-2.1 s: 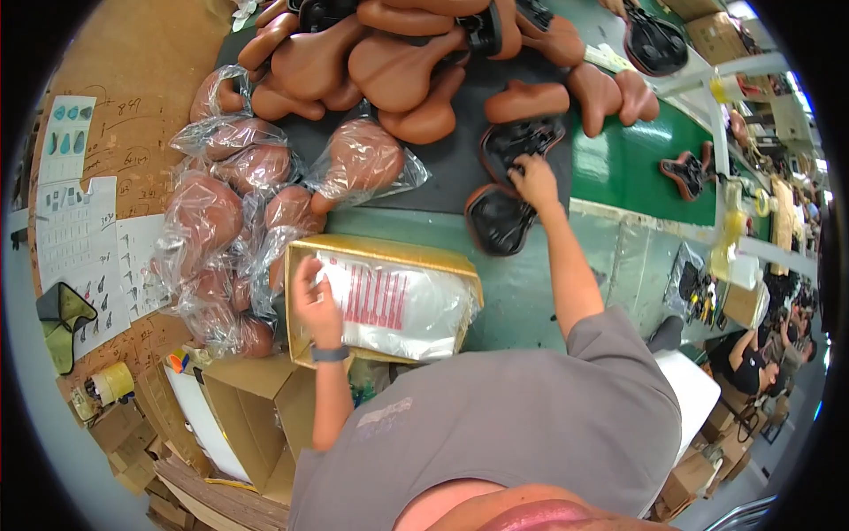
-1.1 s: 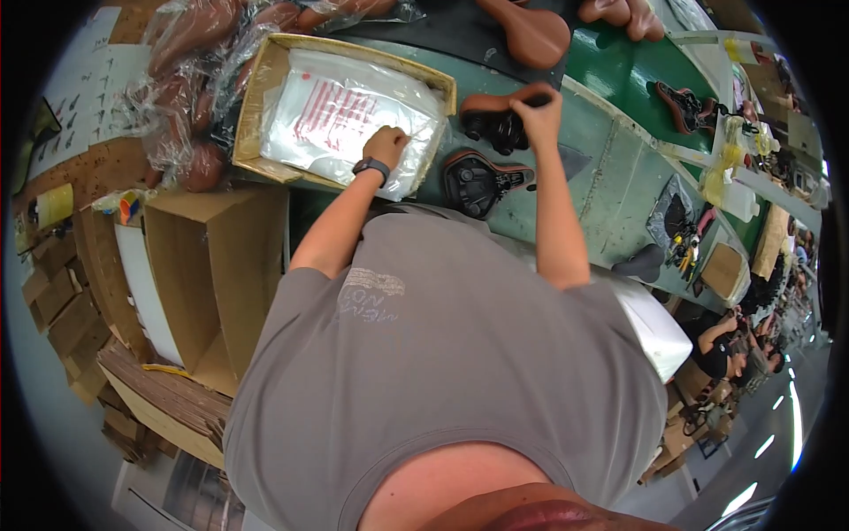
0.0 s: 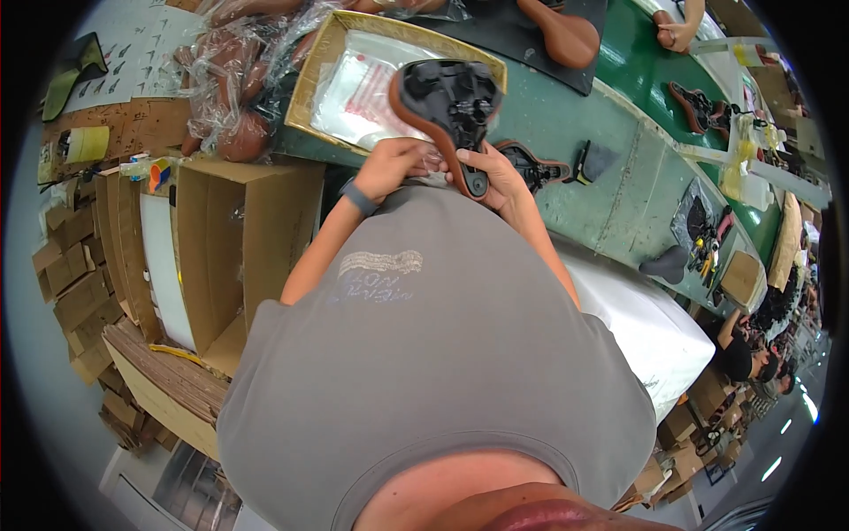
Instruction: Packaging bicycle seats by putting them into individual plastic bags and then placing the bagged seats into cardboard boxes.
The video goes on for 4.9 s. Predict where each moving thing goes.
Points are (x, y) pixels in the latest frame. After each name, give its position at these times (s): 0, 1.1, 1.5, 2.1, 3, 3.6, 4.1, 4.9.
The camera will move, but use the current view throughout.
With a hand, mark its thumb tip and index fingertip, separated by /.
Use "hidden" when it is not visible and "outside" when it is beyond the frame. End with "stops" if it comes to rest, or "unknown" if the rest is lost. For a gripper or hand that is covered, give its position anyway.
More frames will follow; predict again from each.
brown bicycle seat: (447, 110) outside hidden hidden hidden hidden hidden hidden
brown bicycle seat: (527, 169) (519, 178) (536, 165) (472, 110) outside hidden hidden hidden
brown bicycle seat: (564, 33) (564, 33) (564, 33) (564, 33) (564, 33) (550, 61) (525, 172) (498, 54)
clear plastic bag: (385, 113) outside hidden hidden hidden hidden hidden hidden
clear plastic bag: hidden hidden (402, 104) (384, 104) outside hidden hidden hidden
clear plastic bag: hidden hidden hidden hidden hidden (397, 86) (402, 99) (367, 93)
left hand: (427, 154)/(432, 159) (294, 47)/(285, 38) (447, 131)/(439, 131) (412, 119)/(415, 122) outside (462, 103)/(458, 101) (437, 106)/(440, 112) (288, 100)/(295, 90)
right hand: (460, 153)/(452, 141) (553, 189)/(553, 164) (556, 195)/(520, 203) (472, 159)/(471, 145) (481, 27)/(469, 30) (549, 47)/(572, 45) (506, 194)/(500, 194) (482, 97)/(469, 87)

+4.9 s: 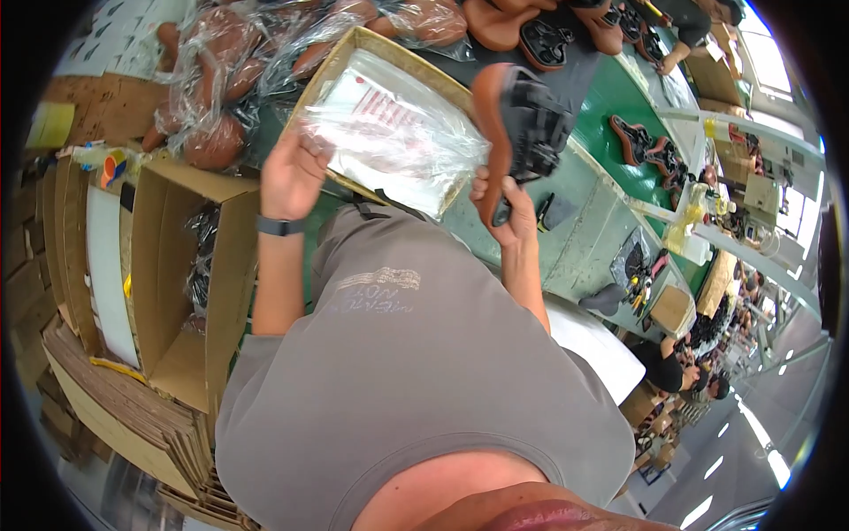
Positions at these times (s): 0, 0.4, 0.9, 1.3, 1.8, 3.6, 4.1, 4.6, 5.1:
brown bicycle seat: (520, 130) (501, 131) (508, 50) outside hidden hidden hidden hidden hidden
brown bicycle seat: (544, 42) (544, 42) (544, 42) (547, 48) (512, 172) (578, 102) (532, 63) (502, 60) outside
clear plastic bag: (395, 146) (457, 159) (516, 29) outside hidden hidden hidden hidden hidden
clear plastic bag: hidden hidden hidden hidden (390, 139) (396, 77) (481, 101) (497, 15) outside
left hand: (301, 129)/(310, 119) (467, 107)/(484, 113) (566, 63)/(580, 63) outside (449, 165)/(441, 160) (362, 46)/(381, 47) (498, 87)/(503, 86) (516, 17)/(526, 16) unknown
right hand: (507, 178)/(490, 159) (509, 189)/(487, 169) (535, 84)/(513, 90) (584, 38)/(562, 39) (523, 189)/(505, 192) (557, 147)/(538, 127) (549, 105)/(524, 89) (505, 109)/(533, 70) (512, 30)/(529, 39)

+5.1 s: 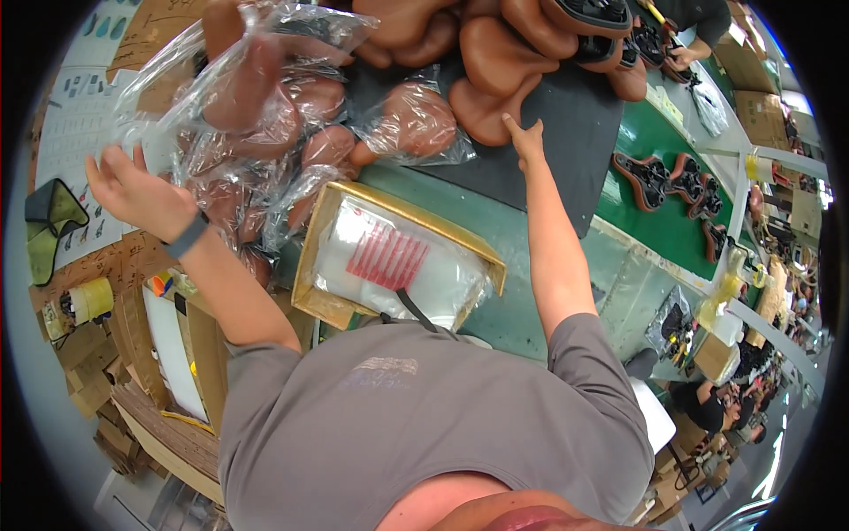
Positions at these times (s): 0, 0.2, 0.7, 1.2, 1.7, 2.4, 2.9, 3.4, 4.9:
brown bicycle seat: (244, 77) (203, 75) hidden hidden hidden hidden hidden hidden hidden
brown bicycle seat: (488, 110) (490, 115) (513, 301) (499, 323) (510, 393) (488, 334) (464, 228) (193, 97) hidden
brown bicycle seat: hidden hidden hidden hidden (576, 222) (576, 222) (576, 222) (579, 197) (468, 343)
clear plastic bag: (225, 73) (201, 77) hidden hidden hidden hidden hidden hidden hidden
clear plastic bag: hidden hidden (384, 263) (387, 289) (383, 314) (394, 364) (444, 280) (190, 103) hidden
left hand: (122, 149)/(114, 142) (330, 194)/(328, 189) (455, 287)/(450, 280) (419, 283)/(418, 285) (406, 338)/(408, 328) (325, 375)/(334, 372) (399, 392)/(403, 345) (258, 165)/(247, 156) (408, 338)/(410, 334)
right hand: (507, 116)/(531, 116) (504, 124)/(511, 124) (522, 304)/(514, 305) (488, 340)/(527, 324) (514, 410)/(507, 372) (477, 401)/(466, 373) (420, 339)/(441, 289) (559, 224)/(600, 202) (485, 401)/(477, 365)

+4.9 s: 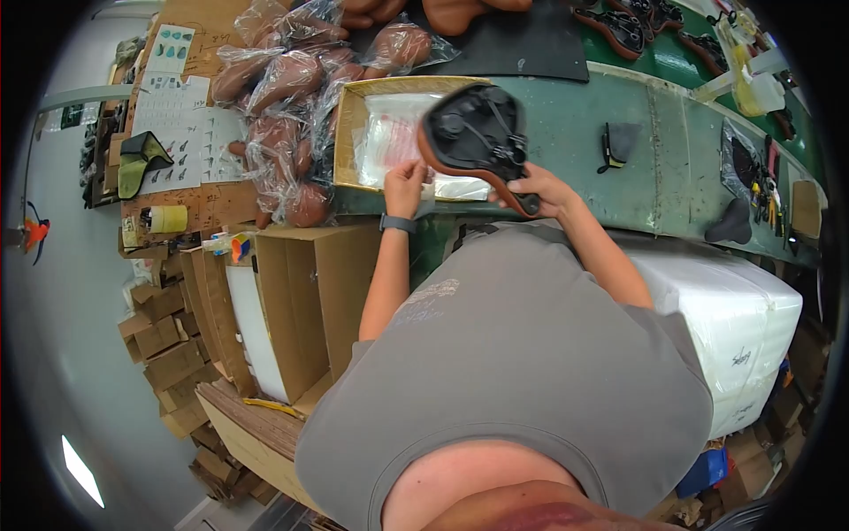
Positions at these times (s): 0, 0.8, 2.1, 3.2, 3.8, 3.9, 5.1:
brown bicycle seat: (474, 137) (445, 111) (336, 28) hidden hidden hidden hidden
brown bicycle seat: hidden outside (549, 20) (520, 143) (443, 132) (422, 164) hidden
brown bicycle seat: hidden hidden hidden (431, 56) (431, 56) (431, 56) (521, 79)
clear plastic bag: (405, 149) (445, 180) (337, 31) hidden hidden hidden hidden
clear plastic bag: hidden hidden hidden (416, 146) (399, 196) (373, 184) hidden
left hand: (425, 163)/(430, 165) (440, 151)/(447, 151) (388, 114)/(389, 116) (426, 154)/(432, 154) (344, 197)/(352, 196) (357, 164)/(368, 162) (472, 140)/(466, 143)
right hand: (510, 184)/(494, 159) (466, 141)/(460, 125) (579, 4)/(564, 11) (533, 193)/(530, 162) (478, 191)/(460, 166) (479, 186)/(456, 128) (521, 111)/(535, 78)

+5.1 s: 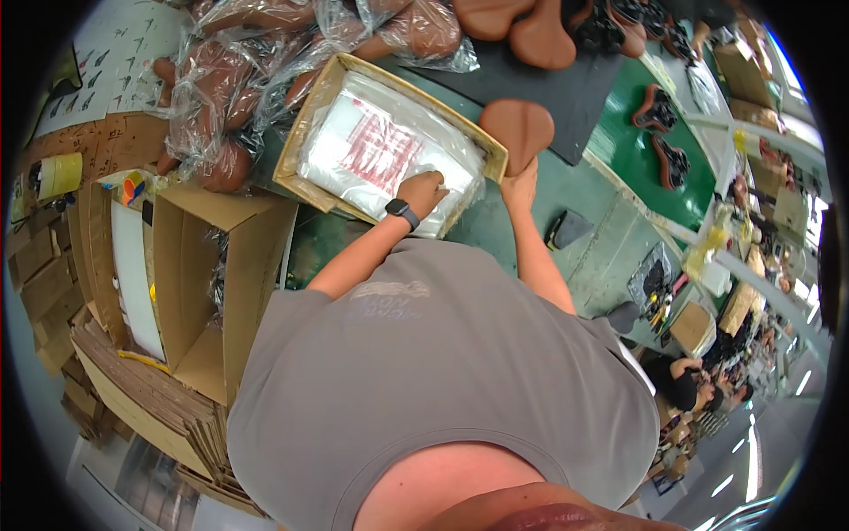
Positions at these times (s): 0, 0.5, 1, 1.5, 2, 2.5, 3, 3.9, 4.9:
brown bicycle seat: (517, 133) (502, 261) (476, 233) (464, 214) (443, 183) outside hidden hidden hidden
brown bicycle seat: (541, 37) (541, 37) (541, 37) (541, 37) (541, 37) (535, 34) (532, 63) (511, 237) (445, 216)
clear plastic bag: (385, 153) (386, 159) (381, 207) (369, 291) (443, 221) outside hidden hidden hidden
clear plastic bag: hidden hidden hidden hidden hidden hidden (384, 151) (387, 162) (388, 254)
left hand: (443, 185)/(435, 184) (425, 176)/(426, 183) (417, 245)/(413, 238) (287, 271)/(295, 275) (417, 335)/(394, 324) outside (443, 177)/(440, 169) (397, 180)/(402, 189) (354, 225)/(369, 225)
right hand: (502, 171)/(537, 151) (513, 284)/(498, 278) (475, 309)/(469, 271) (473, 285)/(452, 266) (444, 254)/(466, 202) (527, 13)/(557, 3) (536, 43)/(564, 47) (499, 289)/(498, 268) (446, 306)/(437, 267)

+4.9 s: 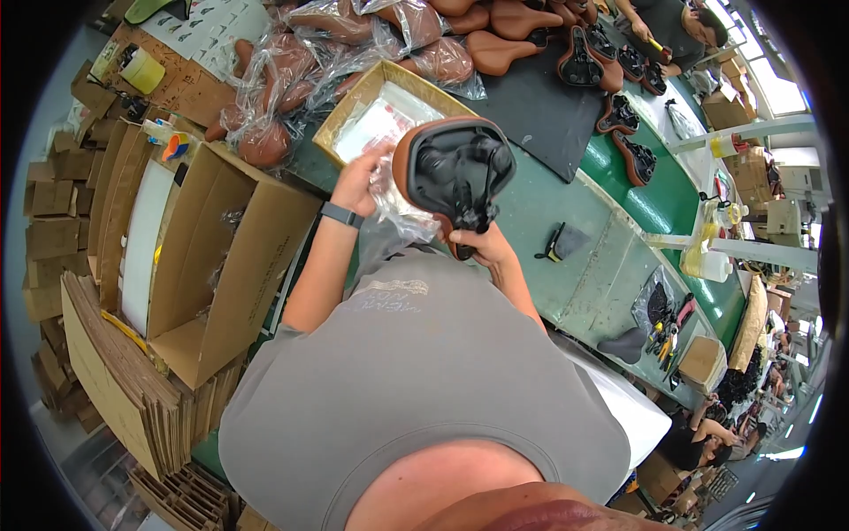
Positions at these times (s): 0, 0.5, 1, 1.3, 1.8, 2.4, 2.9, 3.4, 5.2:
brown bicycle seat: (455, 174) (427, 158) outside (338, 9) (338, 9) hidden hidden hidden hidden
brown bicycle seat: (496, 53) (496, 53) (496, 53) (497, 58) (529, 124) (509, 265) (486, 188) (466, 168) hidden
brown bicycle seat: (520, 20) (520, 20) (520, 20) (520, 20) (520, 20) (520, 20) (520, 20) (520, 20) (515, 203)
clear plastic bag: (402, 202) (422, 139) (310, 1) (338, 9) (338, 9) hidden hidden hidden hidden
clear plastic bag: hidden hidden hidden hidden (406, 153) (411, 158) (404, 157) (383, 205) hidden
left hand: (382, 147)/(394, 150) (446, 195)/(449, 191) (295, 27)/(306, 23) (284, 38)/(276, 45) (464, 194)/(461, 185) (438, 189)/(431, 188) (437, 201)/(438, 198) (326, 183)/(340, 184) (455, 191)/(449, 185)
right hand: (452, 239)/(445, 205) (446, 182)/(468, 145) (473, 47)/(481, 27) (532, 53)/(531, 35) (510, 145)/(536, 142) (511, 279)/(494, 280) (483, 249)/(467, 218) (465, 243)/(450, 208) (531, 240)/(515, 236)

